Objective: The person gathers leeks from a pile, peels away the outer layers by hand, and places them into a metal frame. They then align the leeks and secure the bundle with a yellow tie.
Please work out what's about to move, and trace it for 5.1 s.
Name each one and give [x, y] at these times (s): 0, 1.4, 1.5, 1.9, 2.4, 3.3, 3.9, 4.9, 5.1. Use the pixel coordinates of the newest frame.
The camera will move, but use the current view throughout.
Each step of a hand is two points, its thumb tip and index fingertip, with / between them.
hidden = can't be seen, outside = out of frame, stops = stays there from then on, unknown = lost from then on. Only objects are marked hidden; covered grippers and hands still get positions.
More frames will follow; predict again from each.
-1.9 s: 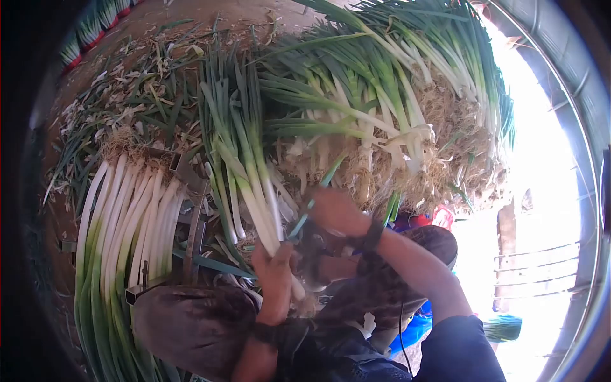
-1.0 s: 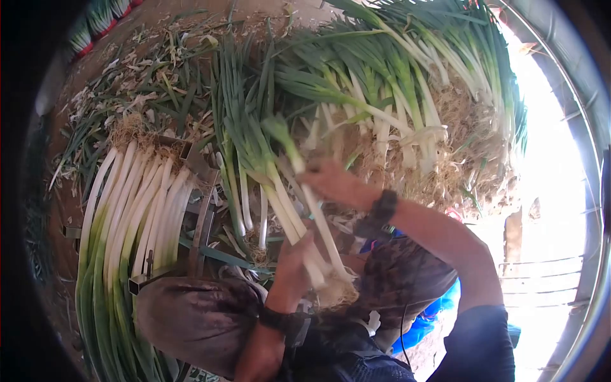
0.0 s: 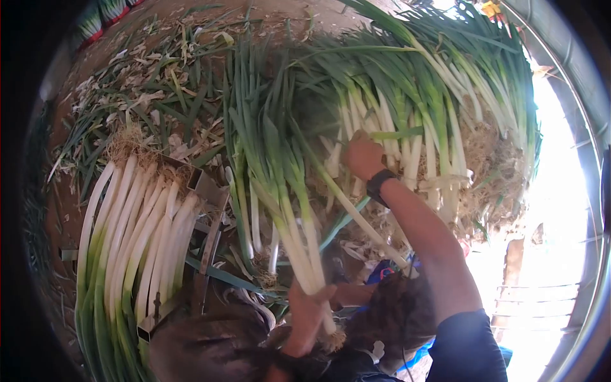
bunch of leeks: [288, 205] [294, 229] [309, 231] [324, 264] [328, 307] [326, 369] hidden outside outside
left hand: [332, 286]/[318, 272] [330, 288]/[331, 281] [337, 292]/[339, 285] [335, 312]/[334, 302] outside/[323, 367] outside unknown
right hand: [344, 154]/[358, 142] [366, 314]/[360, 298] [349, 329]/[347, 312] [365, 359]/[354, 343] [306, 313]/[317, 285] [416, 328]/[426, 314] unknown

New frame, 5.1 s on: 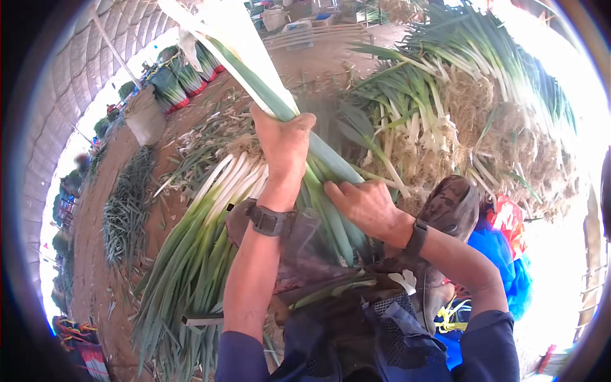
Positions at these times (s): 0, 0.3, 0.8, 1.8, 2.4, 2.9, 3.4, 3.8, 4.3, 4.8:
bunch of leeks: [291, 124] [273, 125] [320, 127] [372, 129] [420, 136] [391, 105] [94, 76] [156, 182] [213, 208] [189, 183]
left hand: [308, 113]/[278, 95] [295, 112]/[263, 91] [340, 148]/[310, 119] [381, 175]/[375, 137] [387, 212]/[386, 194] [404, 111]/[377, 79] unknown
right hand: [343, 201]/[336, 189] [375, 262]/[375, 258] [355, 101]/[349, 65] [381, 105]/[381, 65] [416, 52]/[416, 41] outside unknown

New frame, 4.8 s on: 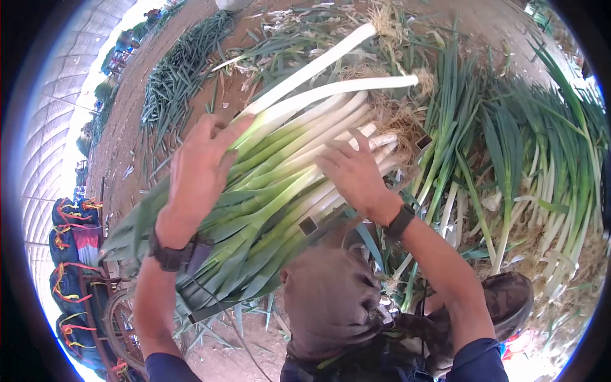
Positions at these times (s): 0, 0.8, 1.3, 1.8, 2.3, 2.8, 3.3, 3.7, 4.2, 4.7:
bunch of leeks: [243, 138] [257, 179] hidden hidden hidden hidden hidden hidden hidden hidden
small bunch of thick leeks: [506, 196] [506, 196] [506, 196] [506, 196] [491, 214] [543, 258] [498, 165] [481, 167] [461, 170] [492, 173]
left hand: [232, 158]/[250, 122] [248, 251]/[247, 192] [257, 240]/[245, 187] [258, 238]/[244, 187] [256, 238]/[243, 186] [250, 238]/[245, 190] [256, 237]/[245, 187] stops
right hand: [332, 170]/[320, 158] [337, 182]/[331, 160] [298, 153]/[304, 129] [480, 223]/[492, 211] [474, 266]/[476, 261] [512, 352]/[509, 336] [473, 222]/[476, 212] [470, 219]/[477, 212] [438, 221]/[443, 217] [481, 220]/[475, 217]

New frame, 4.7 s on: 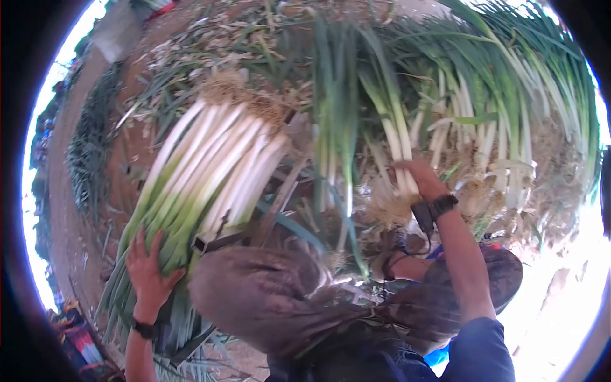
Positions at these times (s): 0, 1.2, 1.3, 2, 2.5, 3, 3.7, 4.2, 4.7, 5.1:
small bunch of thick leeks: [393, 115] [370, 168] [366, 168] [373, 160] [408, 228] [418, 311] [463, 247] [429, 168] [543, 346] [535, 304]
long peeled leek leaf: hidden hidden hidden [331, 217] [358, 303] outside [514, 374] [560, 280] hidden hidden
left hand: [182, 270]/[155, 231] [183, 270]/[156, 230] [184, 270]/[156, 230] [179, 271]/[155, 233] [170, 281]/[149, 241] [404, 319]/[441, 311] [475, 278]/[496, 262] [494, 216]/[508, 157] unknown
right hand: [395, 165]/[388, 165] [344, 235]/[357, 230] [338, 234]/[353, 228] [383, 219]/[371, 208] [403, 318]/[395, 301] outside/[413, 380] [525, 371]/[504, 375] [490, 378]/[487, 370] unknown

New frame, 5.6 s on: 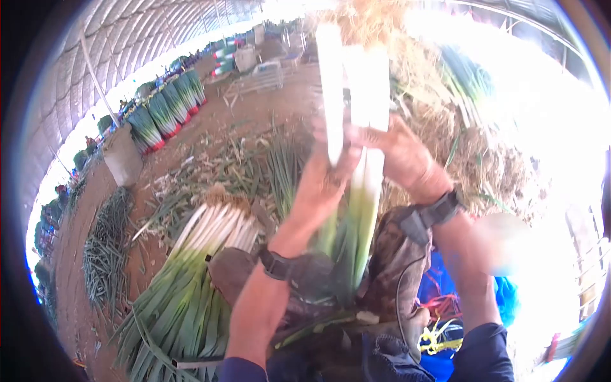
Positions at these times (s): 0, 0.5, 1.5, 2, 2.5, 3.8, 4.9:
small bunch of thick leeks: [355, 172] [353, 201] [243, 142] [110, 298] [163, 330] [198, 280] [215, 251]
left hand: [350, 148]/[347, 146] [364, 227]/[371, 205] [299, 159]/[290, 126] [120, 325]/[103, 304] [170, 345]/[162, 338] [201, 283]/[194, 281] [220, 257]/[219, 252]
right hand: [359, 126]/[335, 110] [339, 163]/[320, 153] outside [170, 315]/[164, 300] [181, 345]/[171, 338] [209, 308]/[203, 288] [236, 199]/[223, 191]

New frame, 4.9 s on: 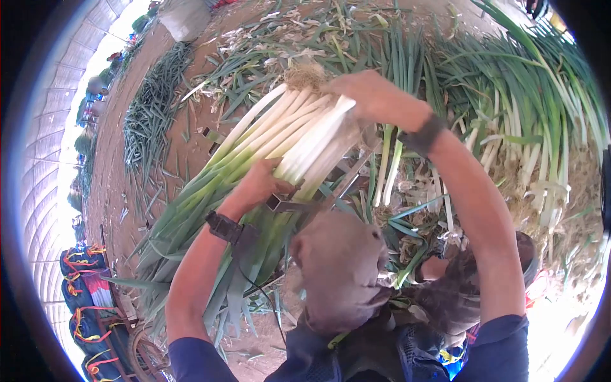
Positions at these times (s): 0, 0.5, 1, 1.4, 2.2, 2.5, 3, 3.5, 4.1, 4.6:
small bunch of thick leeks: [284, 180] [283, 181] [277, 202] [273, 200] [277, 201] [277, 196] stops
pair of slender leeks: [393, 143] [393, 143] [393, 143] [393, 143] [393, 143] [393, 143] [393, 143] [398, 134] [389, 139] [410, 148]
left hand: [290, 188]/[290, 175] [290, 182]/[286, 183] [256, 256]/[251, 225] [204, 299]/[194, 266] [187, 327]/[179, 294] [216, 211]/[203, 181] [232, 228]/[211, 188] [235, 225]/[210, 186] [236, 225]/[211, 187] [226, 225]/[210, 187]
right hand: [347, 109]/[328, 87] [332, 125]/[328, 123] [334, 125]/[329, 123] [337, 123]/[331, 121] [346, 129]/[334, 120] [296, 142]/[297, 113] [319, 145]/[320, 129] [382, 182]/[393, 182] [368, 184]/[373, 187] [399, 199]/[396, 201]

